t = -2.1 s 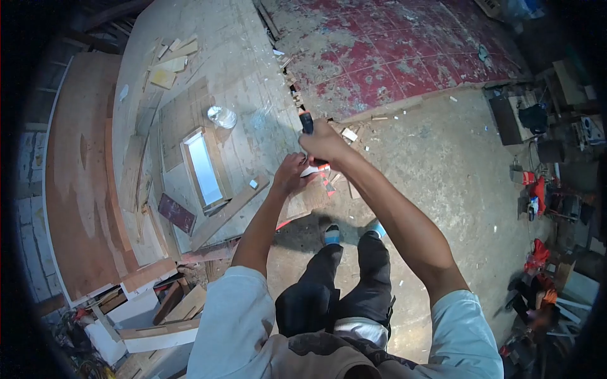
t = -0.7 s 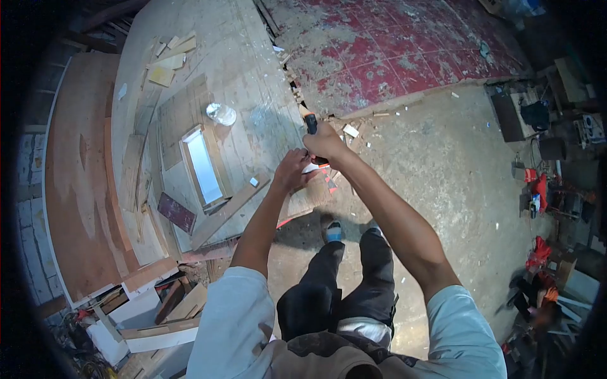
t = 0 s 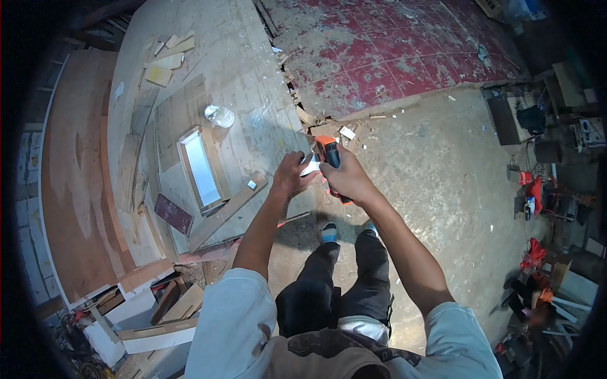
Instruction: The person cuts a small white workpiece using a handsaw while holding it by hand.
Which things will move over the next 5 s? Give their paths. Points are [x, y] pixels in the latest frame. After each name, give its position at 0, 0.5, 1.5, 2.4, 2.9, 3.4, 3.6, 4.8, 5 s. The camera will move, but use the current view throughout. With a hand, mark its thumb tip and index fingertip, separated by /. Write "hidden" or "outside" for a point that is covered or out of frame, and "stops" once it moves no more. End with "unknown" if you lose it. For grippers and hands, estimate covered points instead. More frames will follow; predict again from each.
handsaw with orange and black handle: [324, 148] [332, 172] [330, 183] [327, 189] [328, 177] [332, 172] [342, 169] [327, 157] [336, 159]
right hand: [322, 164]/[319, 154] [333, 213]/[334, 198] [333, 222]/[332, 208] [328, 232]/[329, 216] [328, 214]/[330, 207] [325, 192]/[328, 197] [324, 135]/[331, 155] [307, 131]/[316, 147] [313, 134]/[323, 148]

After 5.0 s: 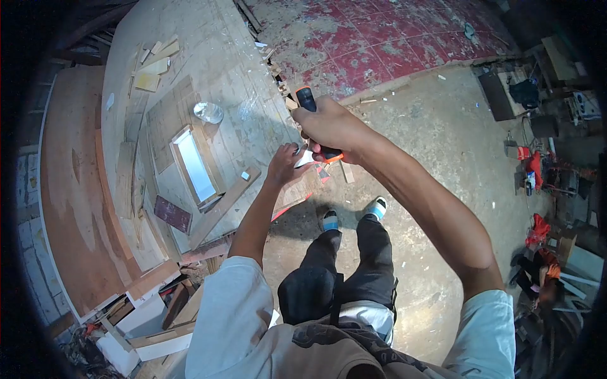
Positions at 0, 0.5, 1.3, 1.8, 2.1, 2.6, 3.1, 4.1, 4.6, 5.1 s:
handsaw with orange and black handle: [319, 136] [306, 142] [310, 143] [326, 138] [305, 138] [322, 133] [308, 140] [312, 140] [326, 137] [307, 136]
right hand: [294, 114]/[305, 127] [291, 125]/[291, 131] [296, 125]/[296, 130] [305, 124]/[310, 127] [293, 120]/[294, 123] [302, 121]/[308, 125] [295, 124]/[295, 128] [301, 132]/[299, 135] [312, 130]/[313, 136] [291, 119]/[293, 124]

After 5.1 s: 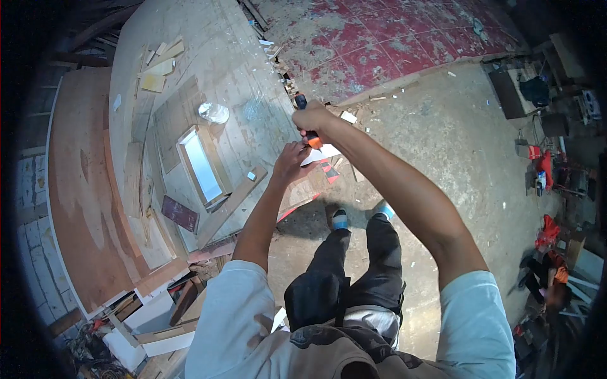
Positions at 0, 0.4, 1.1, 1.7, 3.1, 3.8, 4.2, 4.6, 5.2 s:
handsaw with orange and black handle: [312, 136] [318, 138] [316, 143] [323, 140] [360, 196] [388, 226] [410, 159] [417, 91] [423, 75]
small white rectangular workpiece: [312, 156] [310, 158] [309, 163] [315, 156] [319, 170] [283, 231] [343, 225] [373, 192] [361, 176]
left hand: [316, 164]/[312, 148] [316, 165]/[311, 152] [317, 168]/[311, 155] [316, 167]/[314, 145] [311, 178]/[307, 170] [304, 252]/[300, 226] [352, 234]/[356, 211] [379, 210]/[378, 191] [377, 187]/[373, 163]
right hand: [295, 119]/[297, 124] [297, 121]/[299, 125] [307, 133]/[309, 136] [321, 176]/[323, 171] [361, 255]/[366, 254] [387, 302]/[394, 297] [393, 258]/[402, 243] [426, 199]/[424, 179] [444, 171]/[445, 155]

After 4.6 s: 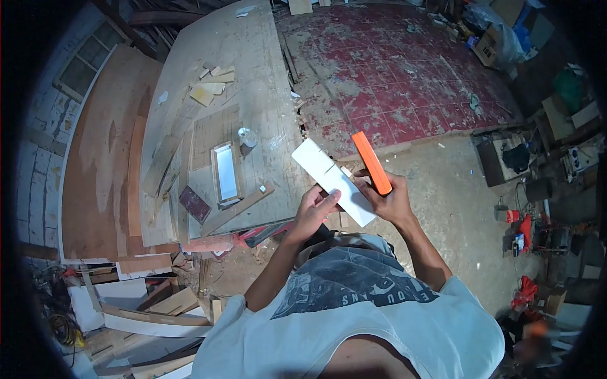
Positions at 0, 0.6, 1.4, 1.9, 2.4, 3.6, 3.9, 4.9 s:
handsaw with orange and black handle: [358, 136] [364, 131] [361, 140] [362, 147] [364, 156] [346, 196] [332, 202] [322, 194]
small white rectangular workpiece: [335, 182] [331, 174] [321, 189] [324, 196] [325, 201] [312, 185] stops
left hand: [337, 192]/[340, 189] [337, 180]/[340, 174] [326, 192]/[336, 185] [328, 198]/[339, 192] [330, 206]/[336, 197] [310, 194]/[307, 180] [305, 179]/[303, 177] [310, 176]/[307, 179]
right hand: [359, 185]/[359, 176] [370, 174]/[376, 171] [366, 181]/[367, 170] [367, 189]/[367, 176] [369, 196]/[369, 186] [345, 232]/[348, 229] [333, 238]/[334, 227] [321, 225]/[322, 215]

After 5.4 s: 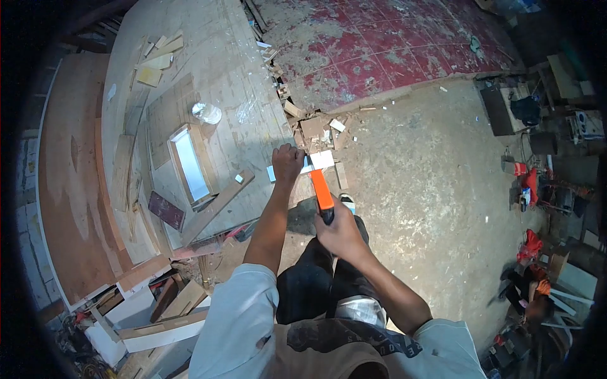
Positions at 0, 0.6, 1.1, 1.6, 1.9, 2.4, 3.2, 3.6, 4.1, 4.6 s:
handsaw with orange and black handle: [317, 175] [312, 174] [319, 184] [317, 173] [317, 186] [319, 193] [310, 174] [315, 184] [311, 164] [318, 185]
left hand: [299, 150]/[296, 154] [297, 149]/[293, 154] [298, 151]/[294, 155] [298, 150]/[294, 153] [297, 153]/[293, 152] [304, 175]/[300, 156] stops
right hand: [318, 218]/[318, 195] [313, 215]/[316, 208] [320, 227]/[323, 219] [318, 214]/[319, 208] [318, 230]/[323, 227] [323, 239]/[325, 230] [313, 211]/[317, 210] [317, 221]/[318, 216] [312, 205]/[315, 202] [321, 225]/[325, 223]

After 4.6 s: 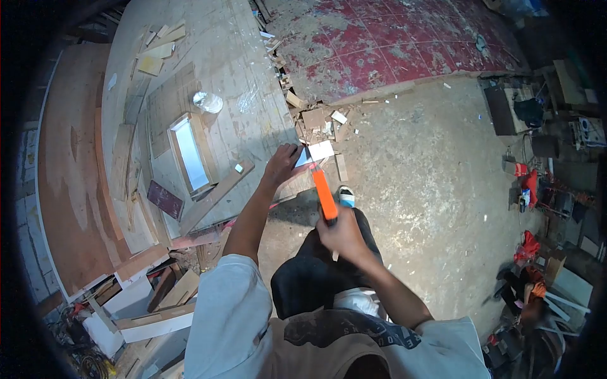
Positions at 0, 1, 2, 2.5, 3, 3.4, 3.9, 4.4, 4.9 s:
handsaw with orange and black handle: [319, 176] [314, 170] [312, 162] [317, 172] [311, 152] [307, 153] [318, 139] [308, 143] [306, 141]
right hand: [320, 217]/[324, 215] [314, 214]/[317, 208] [312, 197]/[315, 193] [318, 213]/[324, 213] [312, 192]/[315, 190] [307, 187]/[305, 182] [300, 118]/[306, 131] [292, 118]/[293, 127] [294, 124]/[299, 135]

